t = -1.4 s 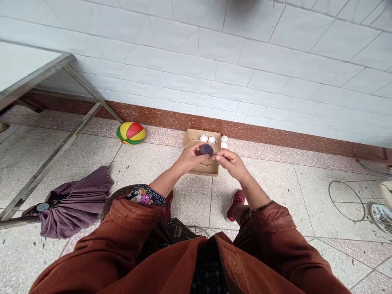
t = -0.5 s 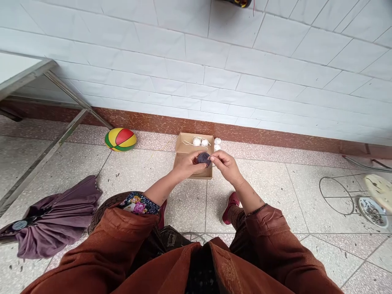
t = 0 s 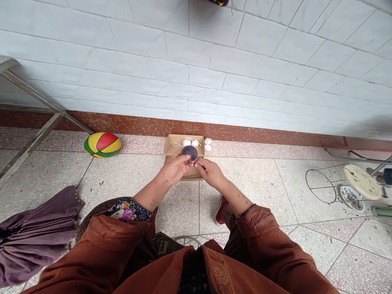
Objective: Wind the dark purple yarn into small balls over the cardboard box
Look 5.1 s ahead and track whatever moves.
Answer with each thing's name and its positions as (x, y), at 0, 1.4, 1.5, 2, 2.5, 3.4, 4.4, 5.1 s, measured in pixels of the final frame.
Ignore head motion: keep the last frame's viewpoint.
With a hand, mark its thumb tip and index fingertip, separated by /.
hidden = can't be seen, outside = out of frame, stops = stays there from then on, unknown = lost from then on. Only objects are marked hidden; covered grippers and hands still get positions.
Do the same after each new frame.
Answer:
dark purple yarn ball: (190, 153) (191, 169) (191, 169) (177, 155) (186, 170) (189, 167) (175, 158) (186, 169)
left hand: (192, 156)/(192, 151) (190, 177)/(198, 155) (190, 176)/(198, 154) (178, 161)/(183, 150) (185, 179)/(190, 151) (189, 177)/(195, 155) (177, 165)/(177, 151) (183, 175)/(191, 155)
right hand: (194, 165)/(195, 169) (193, 154)/(195, 158) (192, 154)/(195, 158) (185, 166)/(186, 169) (187, 158)/(189, 162) (194, 153)/(195, 159) (181, 174)/(181, 176) (188, 158)/(189, 164)

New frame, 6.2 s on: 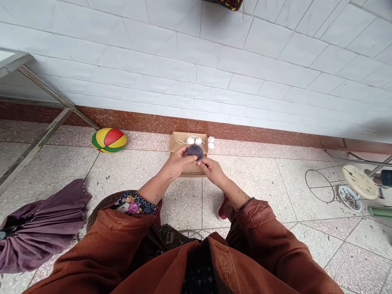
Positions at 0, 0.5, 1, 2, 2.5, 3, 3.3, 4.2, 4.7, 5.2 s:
dark purple yarn ball: (195, 153) (204, 165) (193, 154) (194, 159) (198, 157) (198, 164) (196, 159) (194, 154) (201, 167) (202, 164)
left hand: (198, 158)/(198, 148) (204, 173)/(207, 149) (198, 160)/(195, 150) (196, 167)/(195, 149) (199, 164)/(201, 151) (198, 172)/(201, 149) (197, 166)/(199, 152) (197, 160)/(198, 151) (201, 174)/(206, 151) unknown
right hand: (196, 163)/(196, 168) (208, 153)/(208, 157) (196, 168)/(198, 172) (202, 160)/(201, 163) (196, 162)/(197, 165) (204, 153)/(204, 158) (195, 162)/(195, 165) (196, 164)/(195, 168) (205, 153)/(206, 158) (195, 169)/(197, 173)

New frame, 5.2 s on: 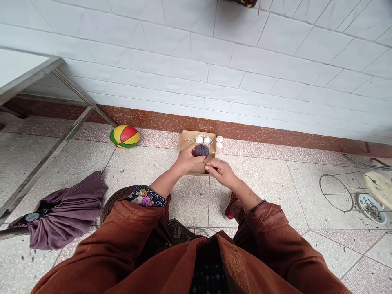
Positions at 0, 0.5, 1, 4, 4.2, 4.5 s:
dark purple yarn ball: (210, 162) (211, 159) hidden (212, 170) (209, 163) (200, 154)
right hand: (204, 166)/(206, 170) (210, 157)/(211, 161) (213, 158)/(212, 162) (217, 151)/(215, 155) (209, 159)/(208, 162) (205, 167)/(204, 171)

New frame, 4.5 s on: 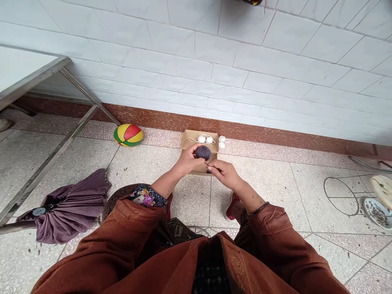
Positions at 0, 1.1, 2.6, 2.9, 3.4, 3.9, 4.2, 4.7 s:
dark purple yarn ball: (203, 154) (218, 166) (214, 182) (201, 174) (202, 163) (213, 170) (209, 172) (214, 184)
left hand: (205, 160)/(207, 148) (217, 173)/(224, 155) (211, 186)/(221, 172) (198, 178)/(208, 166) (204, 167)/(204, 158) (212, 178)/(213, 162) (214, 182)/(211, 164) (217, 196)/(216, 170)
right hand: (207, 167)/(207, 171) (221, 160)/(221, 165) (214, 173)/(213, 176) (206, 177)/(206, 182) (205, 183)/(204, 186) (216, 170)/(214, 175) (214, 196)/(211, 197) (215, 180)/(214, 185)

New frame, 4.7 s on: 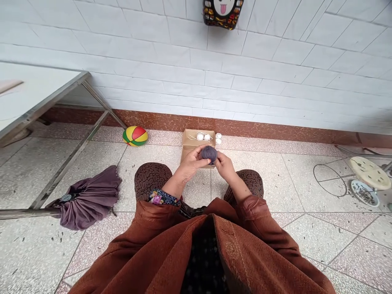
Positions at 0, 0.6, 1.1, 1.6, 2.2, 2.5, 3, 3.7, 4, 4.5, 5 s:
dark purple yarn ball: (208, 154) (214, 159) (206, 158) (205, 156) (212, 163) (207, 158) (209, 159) (207, 159) (217, 166) (211, 164) (210, 160)
left hand: (211, 161)/(210, 146) (215, 168)/(214, 146) (209, 167)/(208, 152) (209, 162)/(206, 149) (212, 170)/(217, 148) (205, 161)/(210, 146) (213, 165)/(210, 152) (212, 165)/(208, 155) (218, 173)/(217, 153) (214, 172)/(215, 156) (213, 168)/(212, 153)
right hand: (210, 156)/(210, 161) (214, 148)/(213, 153) (209, 154)/(209, 158) (206, 168)/(206, 172) (213, 152)/(214, 156) (211, 162)/(213, 167) (214, 164)/(212, 166) (213, 167)/(213, 170) (215, 155)/(216, 161) (216, 161)/(216, 165) (212, 169)/(212, 173)

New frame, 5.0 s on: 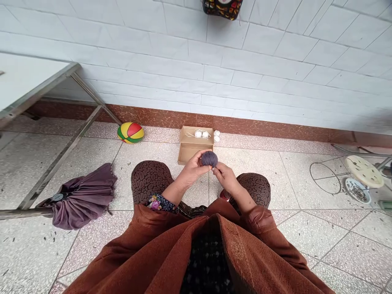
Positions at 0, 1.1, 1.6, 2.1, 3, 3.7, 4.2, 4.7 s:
right hand: (211, 168)/(211, 172) (212, 167)/(211, 169) (213, 166)/(212, 169) (212, 170)/(211, 171) (213, 164)/(212, 166) (215, 164)/(213, 168) (210, 178)/(209, 183) (211, 164)/(211, 168)

